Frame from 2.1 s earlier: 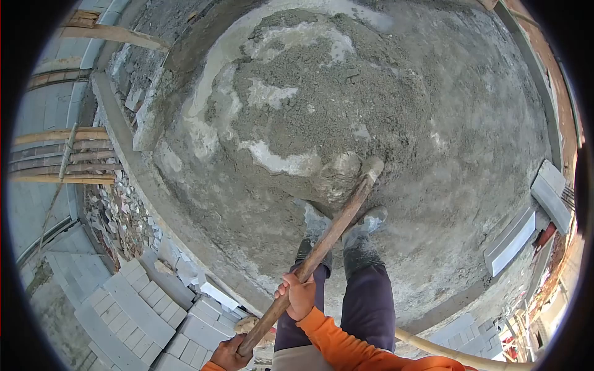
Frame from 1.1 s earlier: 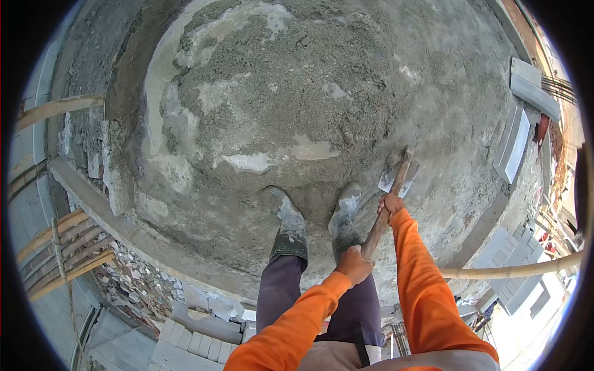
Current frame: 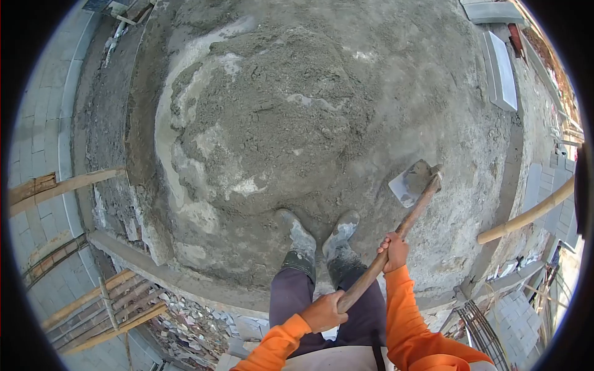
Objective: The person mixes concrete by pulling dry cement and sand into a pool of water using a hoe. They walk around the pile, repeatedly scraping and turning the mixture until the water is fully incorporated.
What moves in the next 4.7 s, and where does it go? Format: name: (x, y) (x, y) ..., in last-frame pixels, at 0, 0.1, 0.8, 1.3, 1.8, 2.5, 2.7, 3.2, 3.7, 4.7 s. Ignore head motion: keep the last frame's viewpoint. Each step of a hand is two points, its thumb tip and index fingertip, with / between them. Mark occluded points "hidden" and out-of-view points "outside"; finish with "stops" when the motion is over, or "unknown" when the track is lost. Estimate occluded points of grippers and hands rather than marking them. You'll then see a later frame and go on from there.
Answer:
hoe with wooden handle: (405, 226) (416, 228) (277, 230) (221, 226) (374, 275) (290, 252) (232, 240) (155, 239) (298, 296) (157, 228)
left hand: (347, 315)/(344, 300) (383, 300)/(379, 290) (237, 275)/(234, 264) (121, 270)/(120, 254) (284, 310)/(288, 298) (240, 289)/(237, 281) (184, 276)/(184, 264) (94, 279)/(94, 264) (247, 336)/(249, 331) (119, 239)/(121, 231)
right hand: (388, 233)/(391, 235) (405, 232)/(407, 233) (283, 223)/(284, 224) (209, 215)/(212, 221) (365, 268)/(366, 270) (292, 248)/(289, 248) (240, 235)/(240, 236) (145, 237)/(149, 240) (298, 292)/(298, 294) (169, 220)/(169, 224)

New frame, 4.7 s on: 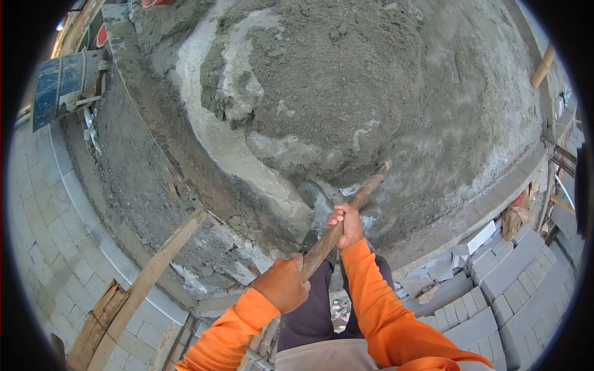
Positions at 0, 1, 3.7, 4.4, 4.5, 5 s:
hoe with wooden handle: (342, 221) (429, 224) hidden (501, 200) (504, 204) (506, 196)
left hand: (302, 284)/(293, 271) (408, 275)/(402, 272) (330, 331)/(327, 326) (355, 339)/(353, 336) (356, 334)/(354, 331) (359, 344)/(356, 340)
right hand: (337, 205)/(341, 209) (419, 214)/(422, 217) (507, 205)/(504, 209) (505, 221)/(505, 215) (508, 223)/(509, 216) (514, 209)/(512, 207)

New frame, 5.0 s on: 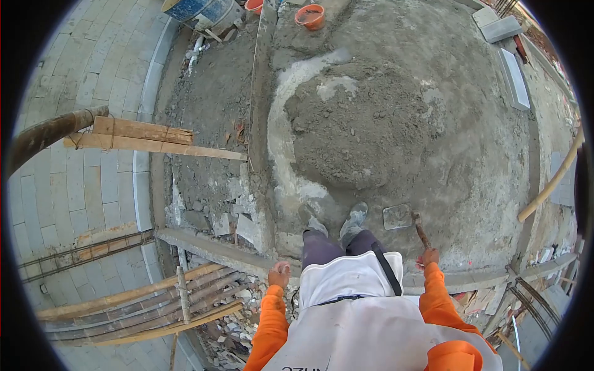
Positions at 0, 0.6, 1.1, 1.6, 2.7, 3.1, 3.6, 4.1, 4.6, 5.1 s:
hoe with wooden handle: (423, 237) (424, 235) (420, 240) (416, 250) (412, 266) (424, 257) (439, 260) (462, 265) (490, 219) (459, 182)
left hand: (288, 266)/(287, 263) (298, 293)/(297, 290) (295, 272)/(293, 270) (285, 228)/(286, 227) (282, 196)/(283, 195) (317, 209)/(309, 210) (439, 251)/(423, 259) (458, 282)/(453, 273) (478, 205)/(478, 197) (432, 176)/(432, 173)
right hand: (427, 247)/(428, 249) (431, 243)/(431, 247) (422, 251)/(419, 253) (412, 260)/(412, 260) (402, 263)/(401, 262) (421, 247)/(420, 245) (433, 251)/(421, 251) (462, 263)/(452, 259) (489, 209)/(487, 212) (460, 173)/(460, 176)

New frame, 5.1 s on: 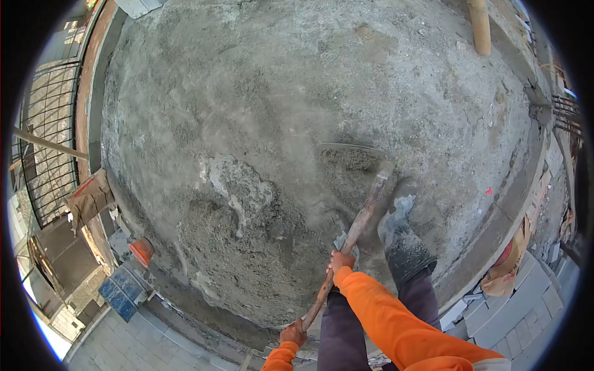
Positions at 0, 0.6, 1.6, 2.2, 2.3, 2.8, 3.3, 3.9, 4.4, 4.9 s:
hoe with wooden handle: (351, 239) (335, 68) (280, 212) (214, 83) (222, 109) (277, 225) (311, 237) (422, 140) (351, 232) (288, 301)
left hand: (300, 331)/(297, 326) (313, 207)/(307, 200) (236, 324)/(236, 316) (220, 171)/(220, 165) (225, 219)/(224, 210) (237, 334)/(234, 323) (267, 305)/(268, 295) (370, 248)/(370, 242) (296, 309)/(298, 304) (246, 365)/(245, 359)
right hand: (331, 254)/(335, 256) (323, 75)/(326, 77) (245, 233)/(253, 229) (224, 76)/(234, 67) (229, 106)/(238, 98) (254, 238)/(266, 232) (327, 202)/(323, 206) (422, 129)/(423, 132) (352, 225)/(369, 221) (283, 295)/(294, 291)

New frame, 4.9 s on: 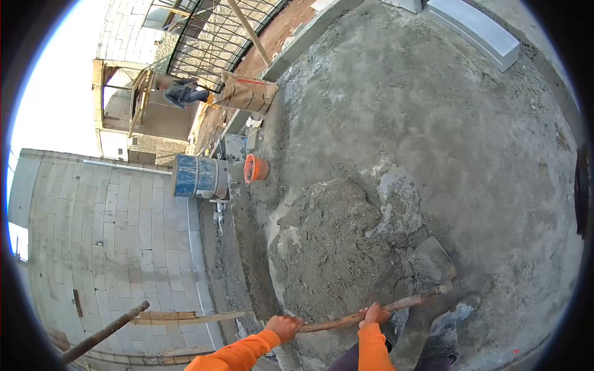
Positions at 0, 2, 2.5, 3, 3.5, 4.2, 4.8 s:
hoe with wooden handle: (382, 310) (376, 324) (397, 296) (310, 334) (355, 346) (480, 351) (332, 347)
left hand: (295, 329)/(300, 325) outside/(303, 370) (346, 332)/(348, 330) (254, 352)/(255, 350) outside outside/(435, 370) (288, 357)/(289, 355)
right hand: (377, 303)/(383, 307) (355, 330)/(364, 331) (409, 285)/(408, 286) (322, 330)/(321, 332) (315, 355)/(321, 358) (493, 338)/(491, 338) (350, 341)/(350, 340)

